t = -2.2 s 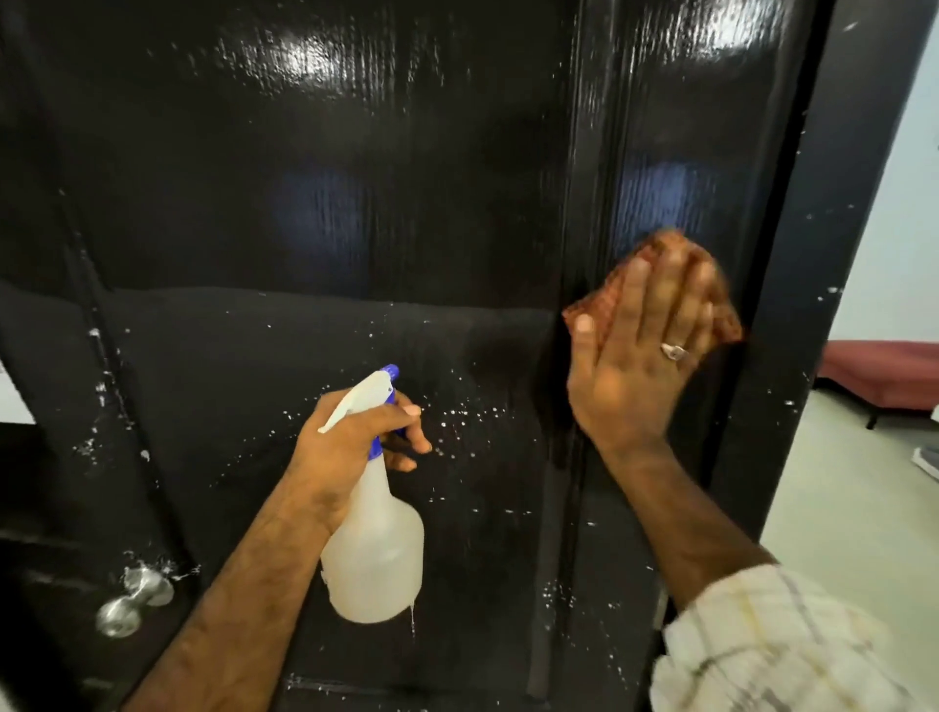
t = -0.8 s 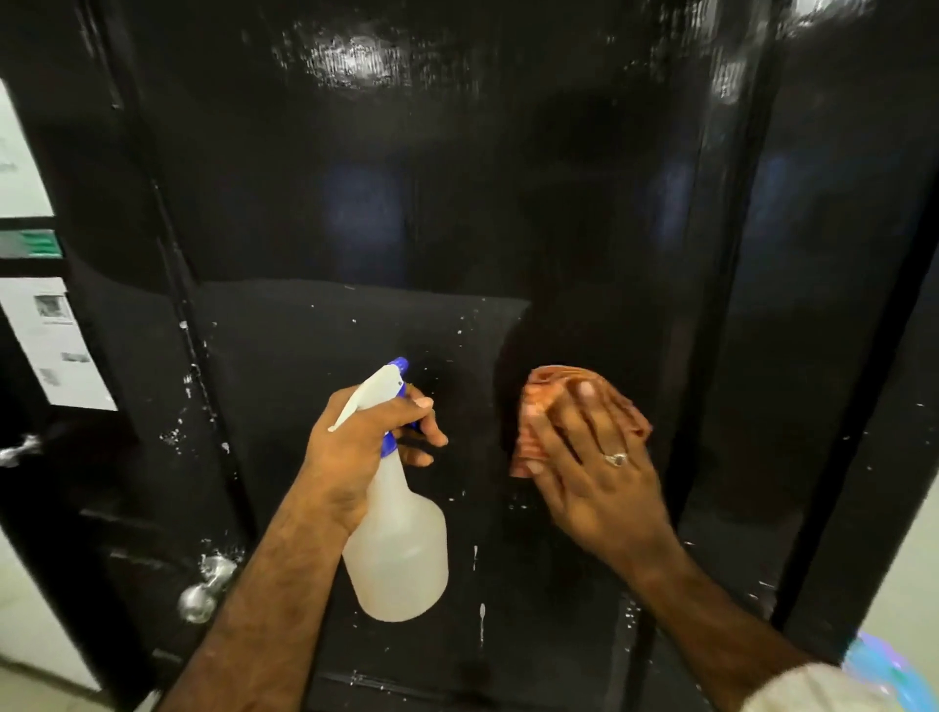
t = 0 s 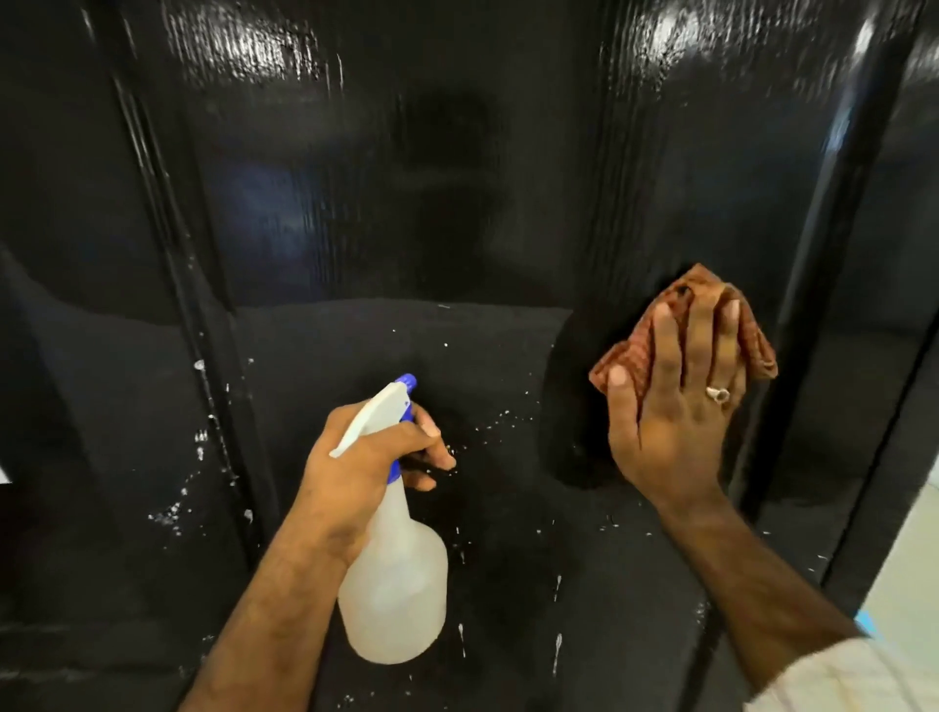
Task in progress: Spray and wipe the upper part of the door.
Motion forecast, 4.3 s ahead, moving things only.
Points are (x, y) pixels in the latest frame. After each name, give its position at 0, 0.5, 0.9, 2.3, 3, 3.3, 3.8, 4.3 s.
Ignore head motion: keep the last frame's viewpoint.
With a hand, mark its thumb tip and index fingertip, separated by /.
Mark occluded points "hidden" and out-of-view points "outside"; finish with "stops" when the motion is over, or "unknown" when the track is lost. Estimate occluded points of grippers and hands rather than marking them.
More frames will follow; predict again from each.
white spray bottle with blue nozzle: (392, 551) (380, 547) (374, 561) (47, 577) outside outside outside outside
orange checked cloth: (687, 335) (670, 382) (577, 408) (430, 335) (208, 260) (201, 218) (271, 358) (247, 366)
left hand: (423, 430)/(434, 434) (404, 424)/(416, 429) (386, 439)/(399, 442) (118, 448)/(134, 450) outside outside outside (9, 428)/(8, 434)
right hand: (626, 365)/(677, 306) (616, 408)/(655, 351) (540, 458)/(546, 396) (387, 377)/(409, 305) (170, 310)/(181, 234) (169, 267)/(165, 185) (253, 408)/(226, 343) (231, 415)/(204, 349)

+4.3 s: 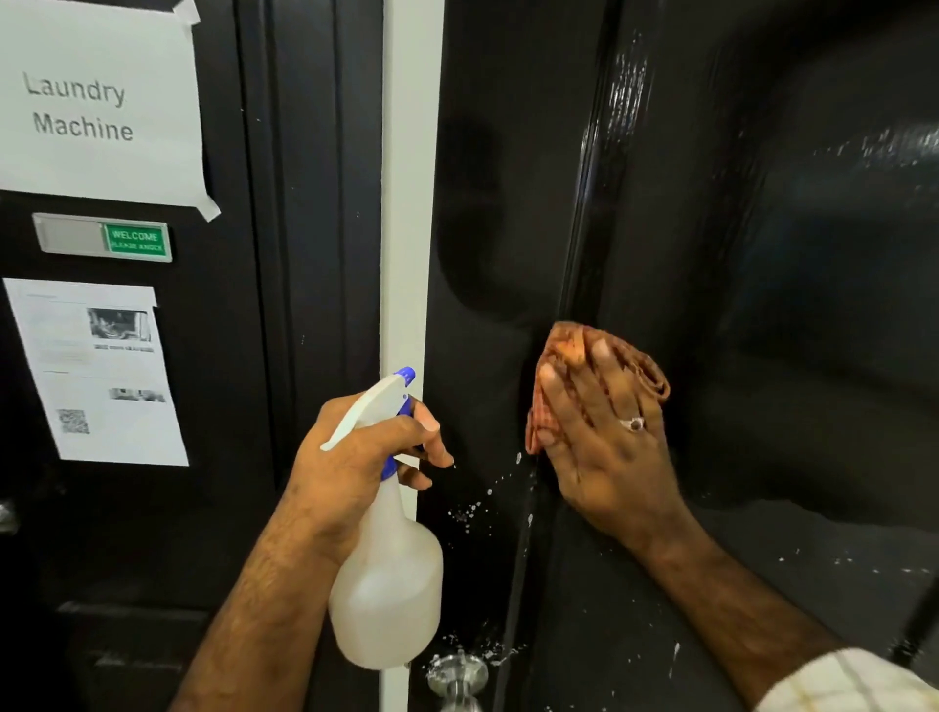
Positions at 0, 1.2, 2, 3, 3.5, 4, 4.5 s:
white spray bottle with blue nozzle: (384, 552) (374, 555) (370, 559) (675, 569) outside outside outside
orange checked cloth: (591, 380) (551, 391) (509, 290) (809, 432) outside outside outside
left hand: (426, 420)/(436, 426) (408, 416)/(418, 417) (396, 427)/(412, 427) (677, 461)/(715, 470) outside outside outside
right hand: (552, 423)/(559, 361) (515, 438)/(515, 376) (459, 337)/(478, 264) (764, 464)/(791, 413) outside outside outside

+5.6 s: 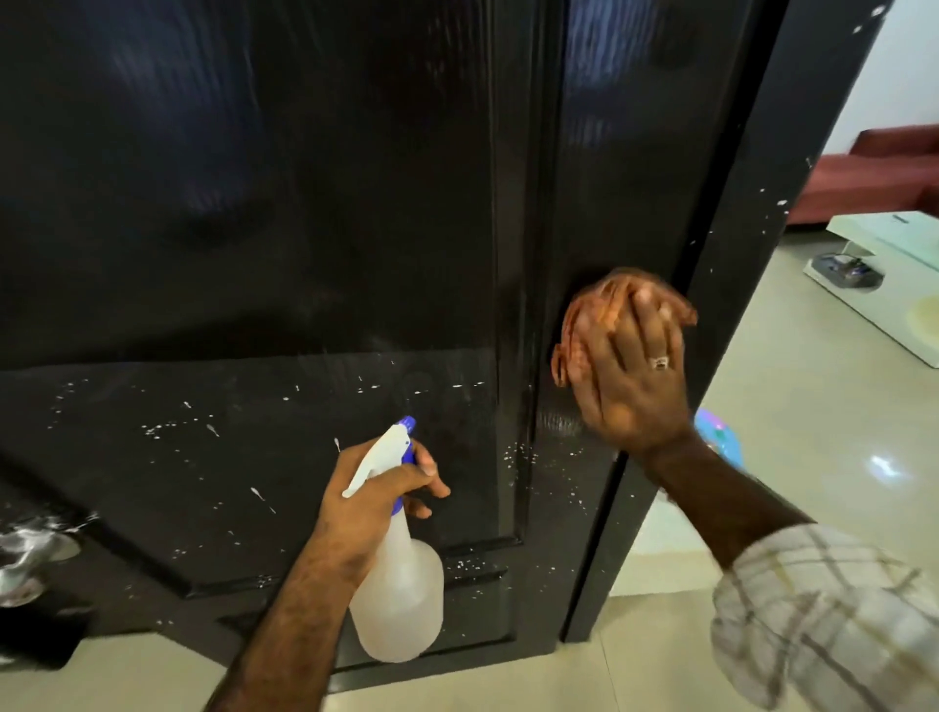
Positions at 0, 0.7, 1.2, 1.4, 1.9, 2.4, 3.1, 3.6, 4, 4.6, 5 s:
white spray bottle with blue nozzle: (396, 565) (397, 584) (395, 564) (394, 570) (335, 576) (299, 595) (218, 622) (160, 604) (18, 621) outside outside
orange checked cloth: (619, 320) (563, 369) (535, 425) (543, 319) (479, 337) (436, 310) (305, 417) (286, 381) (237, 373) (91, 363) (104, 343)
left hand: (422, 468)/(429, 468) (429, 481)/(417, 474) (411, 476)/(416, 479) (399, 469)/(408, 468) (340, 466)/(339, 457) (307, 479)/(299, 473) (227, 505)/(221, 498) (192, 501)/(196, 498) (61, 512)/(87, 518) (11, 534)/(39, 536) outside
right hand: (579, 355)/(596, 303) (536, 408)/(528, 362) (539, 461)/(505, 431) (516, 365)/(518, 313) (457, 382)/(445, 331) (414, 363)/(403, 303) (327, 454)/(277, 417) (271, 428)/(241, 380) (224, 416)/(195, 365) (88, 418)/(32, 365) (107, 402)/(59, 342)

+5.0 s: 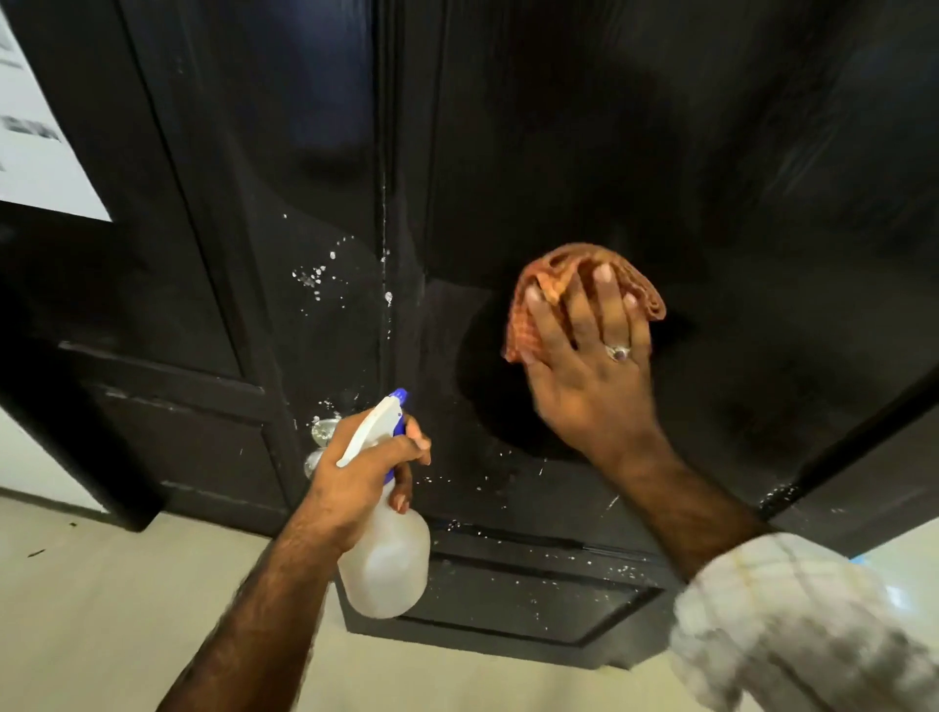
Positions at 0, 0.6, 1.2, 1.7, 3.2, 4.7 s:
white spray bottle with blue nozzle: (384, 530) (355, 542) (336, 524) (193, 441) (120, 409) (186, 438)
orange checked cloth: (580, 298) (516, 226) (417, 166) (377, 138) (357, 309) (472, 364)
left hand: (431, 440)/(421, 443) (387, 452)/(344, 423) (366, 429)/(329, 403) (241, 357)/(249, 356) (198, 340)/(192, 339) (260, 372)/(259, 371)
right hand: (540, 347)/(547, 286) (474, 292)/(475, 207) (368, 252)/(382, 147) (315, 195)/(362, 109) (327, 349)/(311, 283) (458, 390)/(448, 347)

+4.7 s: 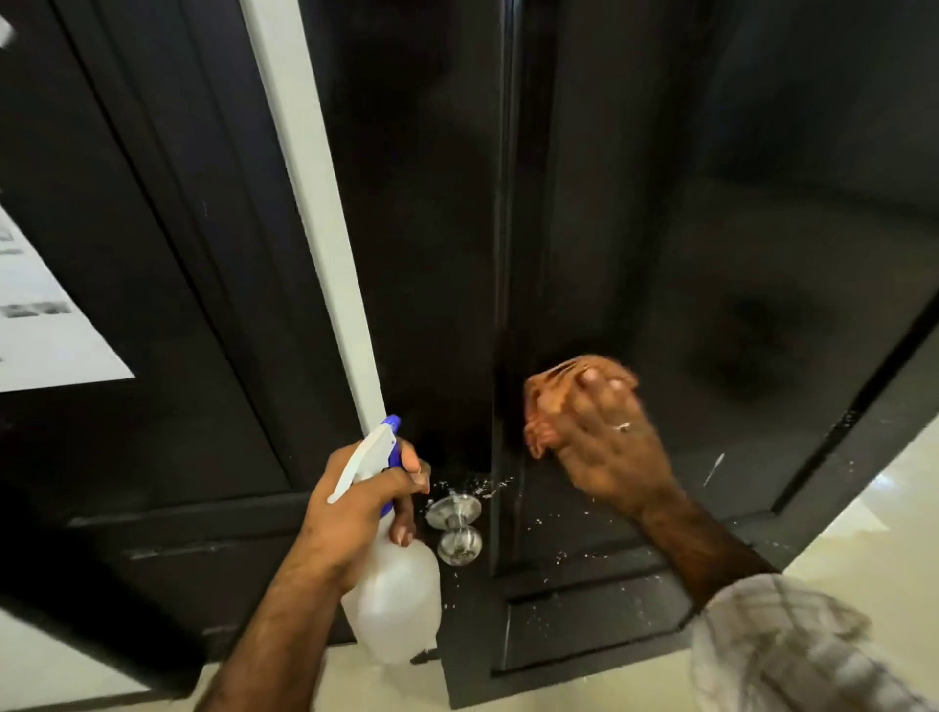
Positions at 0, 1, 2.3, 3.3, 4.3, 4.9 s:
white spray bottle with blue nozzle: (390, 565) (768, 525) (845, 498) (878, 496) (891, 490) (893, 510)
orange checked cloth: (575, 399) (892, 362) (870, 444) outside outside (919, 411)
left hand: (429, 474)/(424, 474) (794, 456)/(755, 447) (860, 449)/(851, 440) (898, 442)/(845, 434) (908, 436)/(859, 429) (905, 458)/(865, 454)
right hand: (564, 427)/(554, 391) (859, 387)/(887, 345) (866, 448)/(880, 415) outside outside (913, 401)/(938, 392)

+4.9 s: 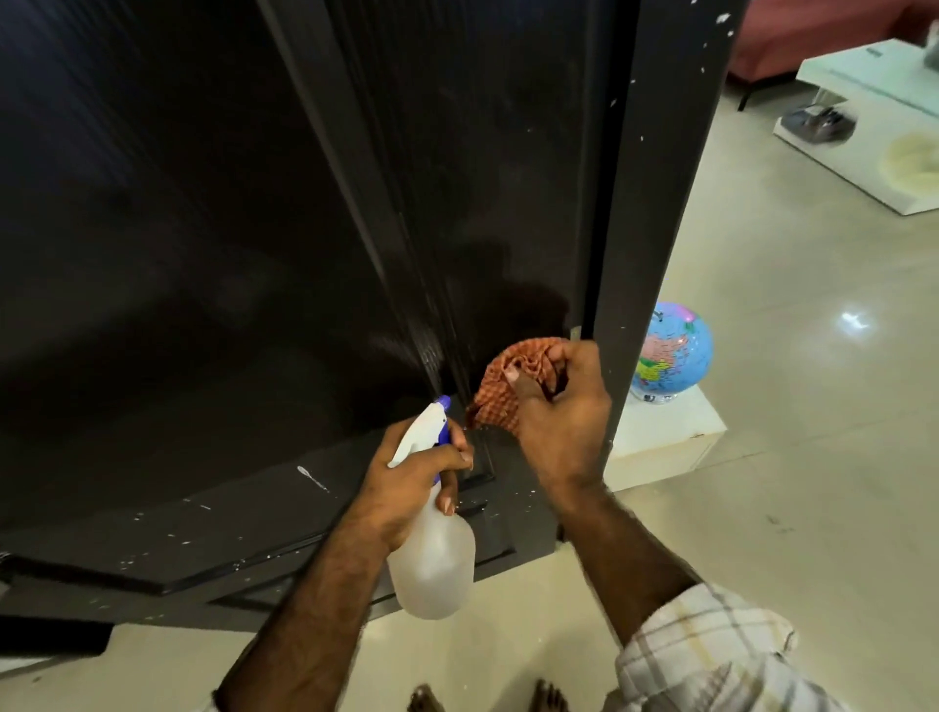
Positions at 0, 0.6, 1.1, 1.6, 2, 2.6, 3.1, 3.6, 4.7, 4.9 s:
white spray bottle with blue nozzle: (433, 533) (428, 551) (411, 555) (398, 545) (387, 572) (394, 569) (381, 564) (356, 612) (263, 670) (237, 697)
orange checked cloth: (521, 382) (527, 422) (510, 451) (470, 379) (483, 469) (490, 461) (455, 371) (418, 428) (364, 480) (386, 497)
left hand: (466, 459)/(457, 445) (460, 484)/(450, 467) (437, 489)/(437, 478) (419, 475)/(408, 456) (412, 498)/(406, 485) (416, 498)/(408, 480) (403, 492)/(392, 474) (380, 531)/(369, 510) (285, 578)/(283, 570) (272, 600)/(270, 588)
right hand: (518, 368)/(546, 352) (532, 412)/(558, 401) (498, 475)/(503, 437) (461, 383)/(467, 358) (475, 474)/(469, 457) (481, 486)/(477, 447) (449, 366)/(452, 346) (416, 454)/(401, 426) (371, 483)/(361, 468) (386, 521)/(383, 501)

